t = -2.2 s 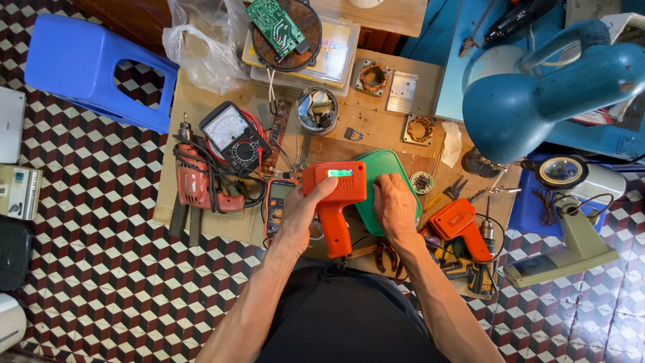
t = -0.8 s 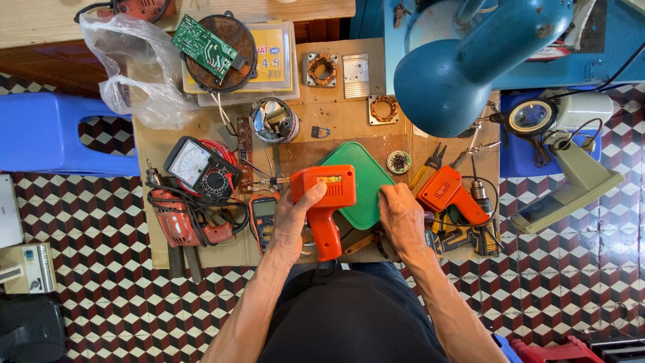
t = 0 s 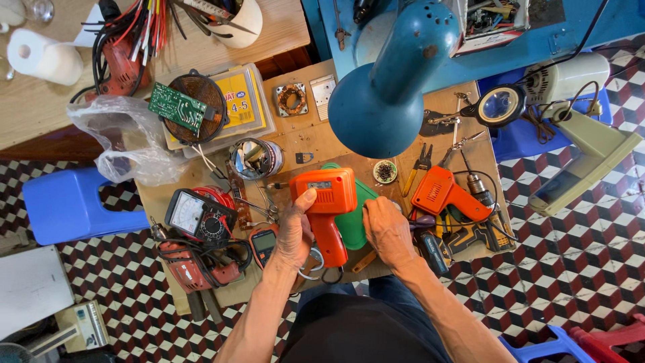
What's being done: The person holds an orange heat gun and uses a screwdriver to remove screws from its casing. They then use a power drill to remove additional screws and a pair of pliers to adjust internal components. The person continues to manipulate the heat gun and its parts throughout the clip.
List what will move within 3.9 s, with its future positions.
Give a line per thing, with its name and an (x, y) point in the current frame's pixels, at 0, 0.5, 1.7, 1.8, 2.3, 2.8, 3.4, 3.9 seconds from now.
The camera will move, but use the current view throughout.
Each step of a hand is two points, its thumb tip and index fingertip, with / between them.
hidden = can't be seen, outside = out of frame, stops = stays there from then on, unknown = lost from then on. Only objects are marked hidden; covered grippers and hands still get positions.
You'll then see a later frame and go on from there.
orange heat gun with label window: (324, 204) (289, 199) (312, 218) (313, 220) (313, 226) (321, 234) stops
left hand: (309, 194)/(321, 182) (273, 204)/(311, 173) (327, 202)/(335, 196) (318, 206)/(340, 195) (307, 215)/(314, 206) (320, 227)/(323, 219) (318, 227)/(320, 218) (314, 227)/(322, 217)
right hand: (364, 212)/(367, 209) (369, 210)/(372, 206) (369, 202)/(372, 194) (370, 205)/(372, 198) (364, 211)/(368, 203) (346, 215)/(346, 204) (350, 219)/(346, 207) (365, 224)/(366, 210)

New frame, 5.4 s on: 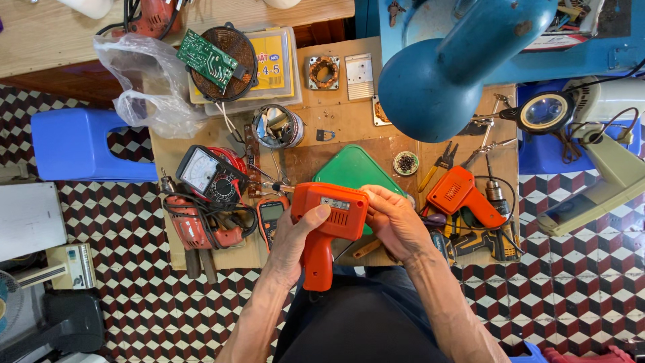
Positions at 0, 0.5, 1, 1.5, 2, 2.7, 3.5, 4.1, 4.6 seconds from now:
orange heat gun with label window: (328, 222) (328, 222) (327, 221) (332, 219) (344, 207) (349, 193) (348, 188) (356, 185) (358, 194)
left hand: (320, 212)/(329, 203) (323, 214)/(331, 201) (325, 213)/(330, 198) (332, 211)/(335, 195) (305, 193)/(334, 193) (329, 220)/(344, 219) (339, 226)/(318, 206) (339, 228)/(317, 202) (345, 238)/(337, 222)
right hand: (372, 194)/(361, 192) (382, 199)/(367, 190) (381, 202)/(366, 191) (365, 213)/(359, 191) (382, 204)/(372, 185) (384, 189)/(377, 170) (377, 185)/(374, 173) (388, 184)/(382, 165) (394, 193)/(384, 170)

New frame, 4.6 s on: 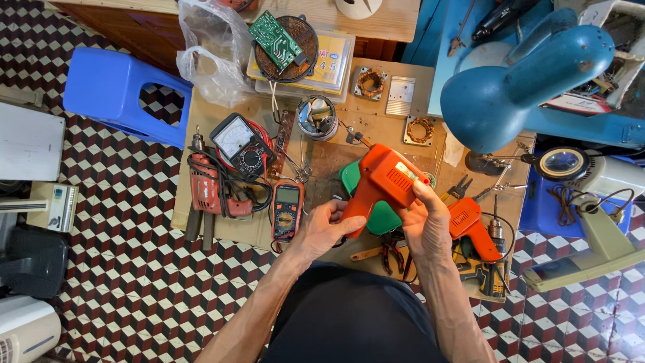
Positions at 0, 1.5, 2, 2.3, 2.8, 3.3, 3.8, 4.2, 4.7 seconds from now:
orange heat gun with label window: (383, 184) (366, 191) (361, 192) (360, 192) (362, 191) (364, 187) (372, 170) (384, 166) (393, 160)
left hand: (362, 220)/(353, 208) (356, 201)/(359, 176) (360, 187)/(364, 176) (359, 186)/(364, 176) (359, 183)/(361, 177) (336, 163)/(339, 160) (379, 190)/(396, 158) (392, 190)/(406, 160) (401, 190)/(425, 162)
right hand: (420, 187)/(411, 170) (399, 188)/(395, 174) (390, 190)/(387, 176) (388, 190)/(385, 175) (388, 188)/(386, 174) (397, 186)/(392, 172) (402, 179)/(399, 167) (415, 178)/(413, 166) (426, 182)/(427, 165)

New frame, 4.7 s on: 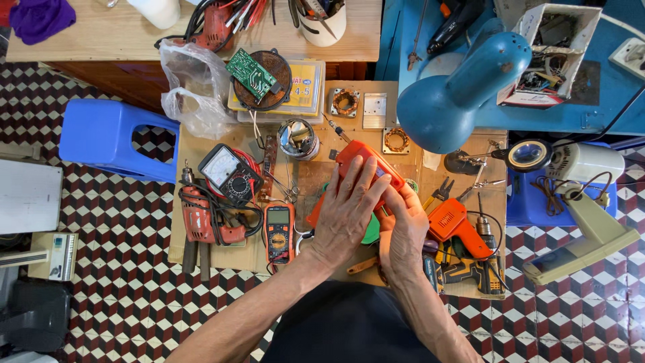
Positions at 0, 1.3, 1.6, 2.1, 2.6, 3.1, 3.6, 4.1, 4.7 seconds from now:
orange heat gun with label window: (360, 174) (341, 222) (344, 224) (335, 221) (322, 217) (338, 217) (351, 224) (354, 219) (321, 202)
yellow and black cordless drill: (468, 273) (468, 273) (468, 273) (468, 273) (468, 273) (468, 273) (467, 282) (501, 339) (455, 297)
left hand: (371, 201)/(384, 173) (332, 209)/(354, 194) (333, 211)/(355, 197) (315, 211)/(344, 199) (312, 218)/(327, 187) (324, 213)/(350, 182) (344, 215)/(368, 191) (346, 209)/(375, 191) (306, 189)/(346, 170)
right hand: (391, 191)/(392, 175) (374, 213)/(371, 197) (380, 215)/(374, 197) (368, 210)/(366, 193) (352, 200)/(349, 184) (464, 277)/(458, 277) (458, 271)/(458, 271) (476, 325)/(485, 325) (474, 306)/(452, 278)

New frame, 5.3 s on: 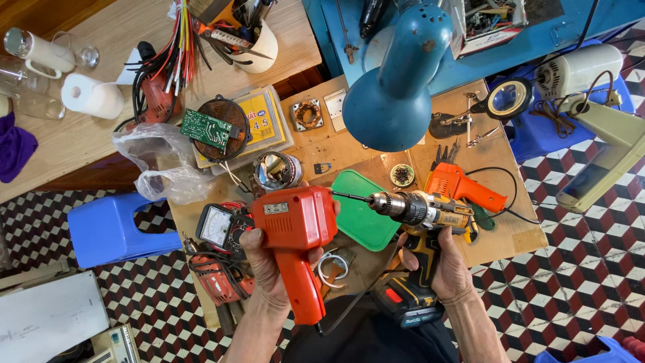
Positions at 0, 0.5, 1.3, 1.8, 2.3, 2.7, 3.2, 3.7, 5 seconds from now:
orange heat gun with label window: (294, 234) (294, 230) (295, 241) (289, 245) (300, 268) (317, 291) (298, 322) (300, 323) (295, 316)
yellow and black cordless drill: (423, 238) (423, 236) (404, 246) (371, 249) (377, 279) (384, 299) (372, 291) (370, 293) (370, 284)
left hand: (255, 230)/(305, 187) (256, 228)/(307, 188) (259, 235)/(309, 196) (261, 239)/(296, 204) (273, 262)/(313, 215) (292, 285)/(329, 242) (276, 325)/(315, 271) (276, 327)/(317, 286) (273, 328)/(311, 262)
right hand: (452, 226)/(415, 219) (445, 229)/(414, 221) (428, 223)/(385, 225) (369, 224)/(369, 241) (368, 233)/(369, 234) (383, 236)/(370, 232) (377, 245)/(368, 232) (377, 244)/(369, 233) (375, 240)/(370, 232)

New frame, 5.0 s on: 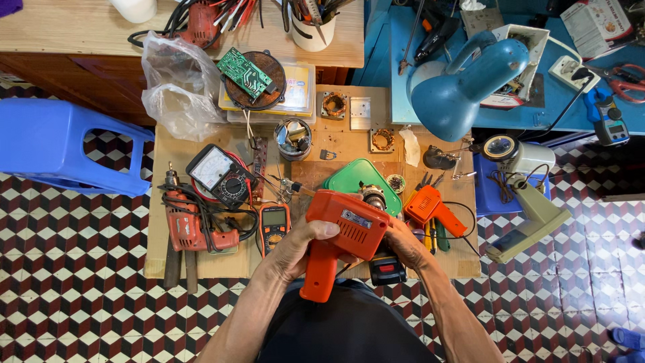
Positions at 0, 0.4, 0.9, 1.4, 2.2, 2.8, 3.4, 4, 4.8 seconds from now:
orange heat gun with label window: (341, 234) (341, 232) (338, 231) (335, 231) (335, 228) (361, 226) (381, 219) (385, 227) (383, 226)
yellow and black cordless drill: (383, 242) (383, 242) (384, 241) (385, 242) (389, 240) (403, 219) (432, 212) stops
left hand: (333, 229)/(358, 198) (332, 227)/(354, 200) (329, 223)/(353, 201) (325, 225)/(349, 201) (328, 218)/(351, 197) (358, 217)/(366, 196) (381, 211)/(379, 191) (385, 219)/(379, 197) (381, 216)/(379, 199)
right hand: (374, 222)/(365, 219) (376, 222)/(366, 219) (377, 226)/(369, 217) (377, 224)/(370, 219) (368, 228)/(371, 208) (369, 215)/(369, 199) (446, 183)/(443, 174) (488, 55)/(506, 37) (524, 102)/(521, 93)

